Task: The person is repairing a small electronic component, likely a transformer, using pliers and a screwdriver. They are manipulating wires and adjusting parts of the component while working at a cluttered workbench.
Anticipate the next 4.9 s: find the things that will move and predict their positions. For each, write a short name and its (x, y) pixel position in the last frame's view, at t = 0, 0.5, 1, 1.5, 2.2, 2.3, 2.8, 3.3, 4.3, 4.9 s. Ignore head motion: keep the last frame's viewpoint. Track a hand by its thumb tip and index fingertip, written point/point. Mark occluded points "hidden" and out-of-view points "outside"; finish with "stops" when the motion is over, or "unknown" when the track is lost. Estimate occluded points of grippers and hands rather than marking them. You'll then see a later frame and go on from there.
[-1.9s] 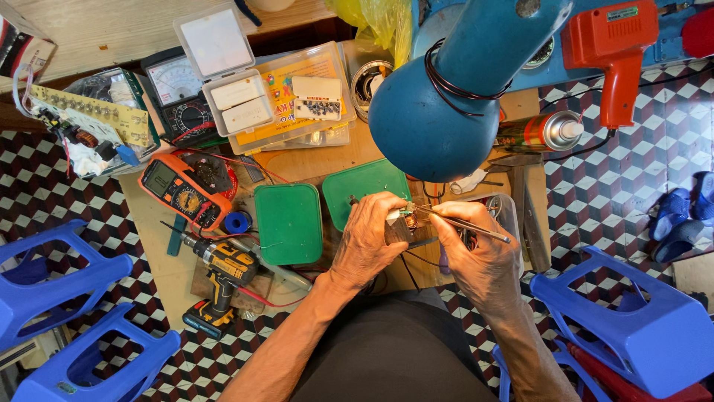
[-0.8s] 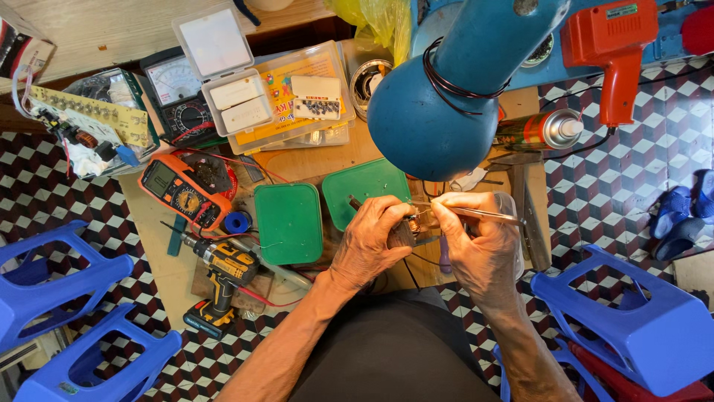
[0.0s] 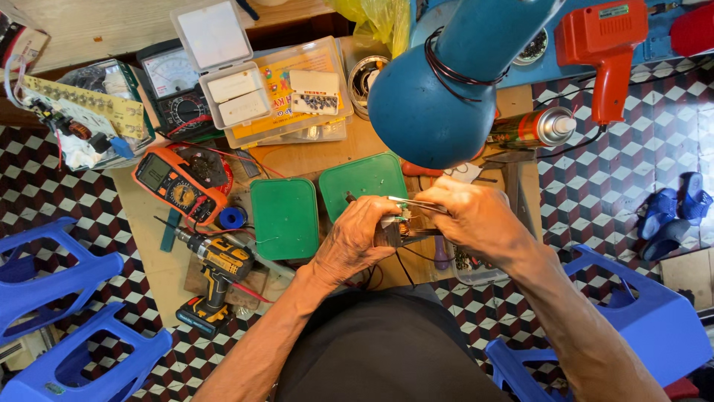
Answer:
left hand: (397, 243)/(395, 209) (394, 250)/(397, 210) (391, 249)/(398, 207) (394, 251)/(401, 212) (394, 262)/(402, 215) (393, 263)/(402, 216) (395, 265)/(404, 221) (395, 268)/(406, 224) stops
right hand: (429, 214)/(416, 202) (425, 211)/(413, 204) (427, 217)/(416, 205) (427, 226)/(412, 217) (422, 228)/(415, 223) (422, 229)/(414, 225) (421, 230)/(416, 225) (421, 230)/(413, 227) (420, 233)/(414, 234) (429, 229)/(424, 231)

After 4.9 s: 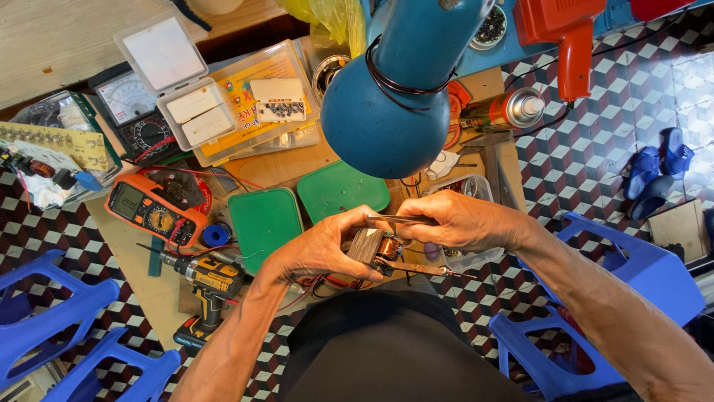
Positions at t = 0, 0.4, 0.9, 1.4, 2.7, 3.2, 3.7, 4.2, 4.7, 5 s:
small transformer with copper coil and prongs: (375, 247) (378, 255) (379, 256) (379, 256) (382, 260) (381, 257) (380, 248) (374, 228) stops
metal tweezers: (403, 219) (403, 213) (427, 221) (416, 224) (411, 226) (430, 207) (419, 211) (440, 200) (440, 210) (430, 212)
left hand: (378, 283)/(387, 235) (383, 289)/(392, 242) (385, 291)/(390, 241) (385, 289)/(390, 238) (388, 294)/(396, 246) (391, 288)/(395, 244) (394, 276)/(394, 240) (389, 243)/(384, 213) (389, 236)/(382, 205) (393, 240)/(381, 202)
right hand: (408, 233)/(404, 234) (407, 226)/(403, 222) (414, 238)/(404, 237) (407, 242)/(407, 247) (408, 241)/(408, 242) (423, 226)/(425, 230) (408, 225)/(405, 223) (430, 210)/(420, 208) (430, 225)/(418, 221) (415, 230)/(406, 224)

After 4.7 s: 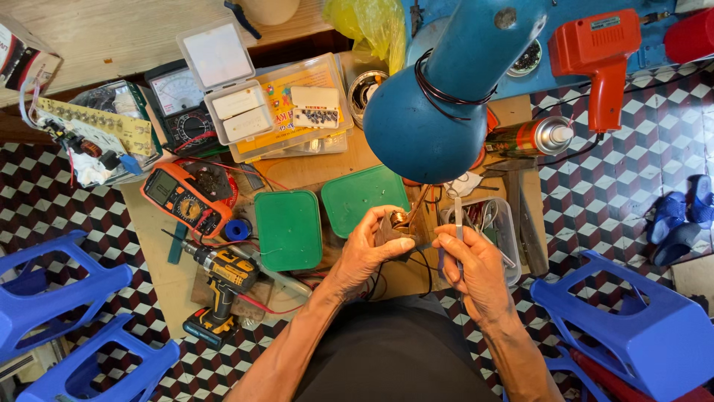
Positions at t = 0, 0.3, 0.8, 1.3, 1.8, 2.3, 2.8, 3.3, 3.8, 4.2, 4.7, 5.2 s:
small transformer with copper coil and prongs: (394, 229) (395, 230) (394, 227) (402, 226) (414, 224) (409, 219) stops
metal tweezers: (459, 223) (449, 224) (444, 223) (441, 218) (451, 216) (482, 235) (457, 235) (453, 226) (458, 221) (455, 233) (451, 237) (448, 235)
left hand: (408, 243)/(402, 213) (412, 246)/(402, 210) (417, 241)/(399, 207) (426, 244)/(387, 193) (442, 238)/(420, 204) (419, 230)/(402, 193) (420, 230)/(403, 195) (421, 231)/(403, 195) (417, 233)/(404, 194) (423, 234)/(404, 196) stops
right hand: (447, 237)/(436, 232) (434, 239)/(424, 234) (428, 238)/(419, 227) (423, 233)/(417, 217) (453, 225)/(431, 229) (457, 235)/(460, 223) (435, 226)/(443, 213) (431, 221)/(439, 208) (437, 219)/(437, 213) (431, 228)/(434, 225) (426, 232)/(431, 228) (425, 232)/(428, 229)

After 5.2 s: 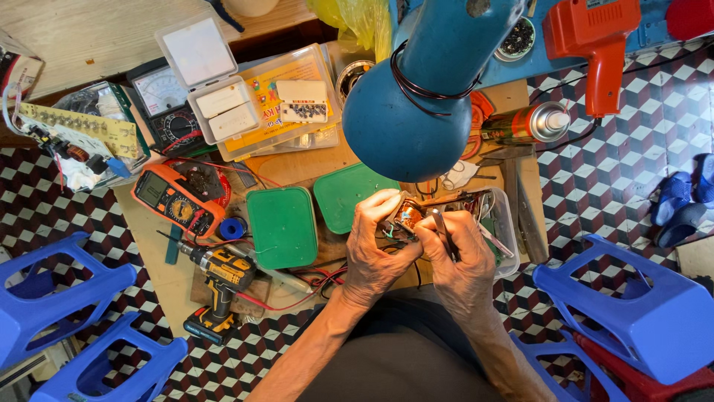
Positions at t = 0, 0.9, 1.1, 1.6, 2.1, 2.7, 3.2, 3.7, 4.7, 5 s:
small transformer with copper coil and prongs: (404, 220) (402, 221) (401, 223) (400, 223) (402, 224) (404, 224) (404, 226) (406, 221) (393, 220) (389, 225)
metal tweezers: (445, 234) (440, 230) (442, 228) (440, 233) (438, 233) (446, 225) (443, 217) (491, 204) (442, 213) (433, 218)
left hand: (424, 235)/(396, 198) (424, 233)/(395, 200) (425, 235)/(397, 200) (425, 228)/(398, 197) (424, 229)/(398, 197) (423, 231)/(399, 195) (419, 235)/(401, 197) (420, 229)/(404, 192) (377, 205)/(397, 198) (379, 208)/(391, 198)
right hand: (421, 231)/(424, 228) (418, 228)/(422, 228) (420, 225)/(424, 226) (420, 229)/(426, 229) (422, 228)/(428, 225) (427, 221)/(432, 220) (428, 215)/(431, 214) (475, 207)/(469, 209) (424, 230)/(414, 212) (406, 234)/(404, 215)

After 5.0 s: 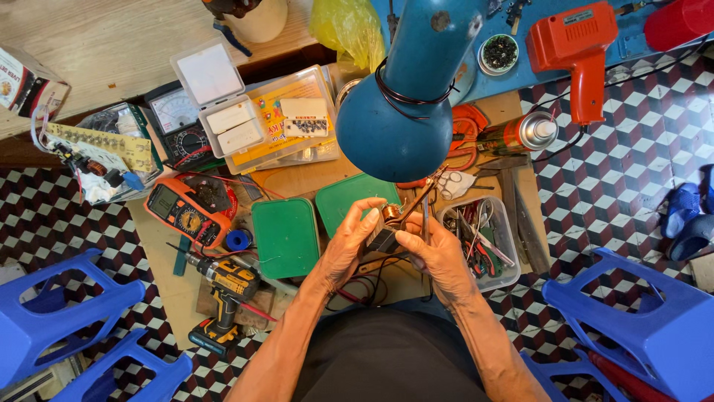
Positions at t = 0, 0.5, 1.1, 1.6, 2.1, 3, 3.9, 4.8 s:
small transformer with copper coil and prongs: (385, 229) (391, 220) (377, 220) (370, 221) (378, 232) (367, 212) (372, 213) (376, 208)
metal tweezers: (426, 222) (430, 228) (477, 232) (450, 229) (492, 240) (481, 248) (420, 241) (419, 239)
left hand: (375, 212)/(387, 204) (380, 221)/(393, 206) (342, 184)/(382, 201) (342, 195)/(375, 208) (359, 212)/(382, 214) (333, 188)/(364, 192) (340, 184)/(376, 197) (345, 169)/(384, 191)
right hand: (401, 236)/(400, 221) (389, 238)/(401, 221) (463, 231)/(448, 232) (439, 221)/(425, 231) (500, 222)/(476, 234) (456, 267)/(448, 271) (432, 252)/(416, 251) (427, 238)/(413, 246)

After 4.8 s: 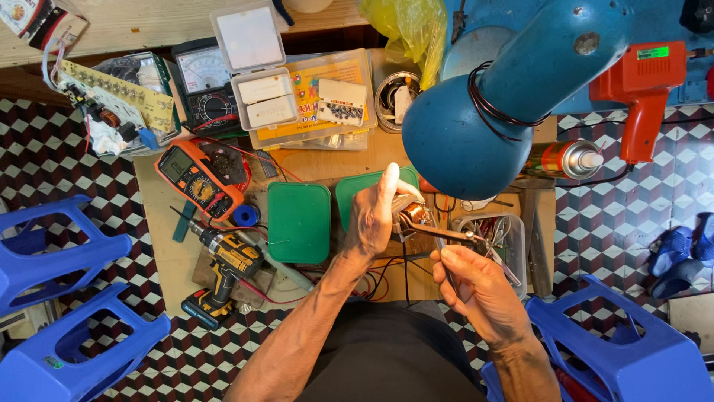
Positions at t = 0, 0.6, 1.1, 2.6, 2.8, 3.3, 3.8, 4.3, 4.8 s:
metal tweezers: (443, 252) (441, 257) (457, 249) (458, 234) (459, 234) (458, 233) (450, 262) stops
left hand: (385, 169)/(415, 198) (391, 164)/(410, 200) (393, 164)/(414, 203) (392, 177)/(419, 215) (393, 178)/(419, 216) (394, 177)/(421, 214) (394, 182)/(417, 208) stops
right hand: (452, 253)/(435, 257) (447, 250)/(433, 255) (467, 245)/(448, 248) (433, 236)/(429, 234) (434, 236)/(430, 236) (434, 239)/(430, 239) (465, 258)/(440, 265) (457, 261)/(436, 268) (458, 261)/(436, 269)

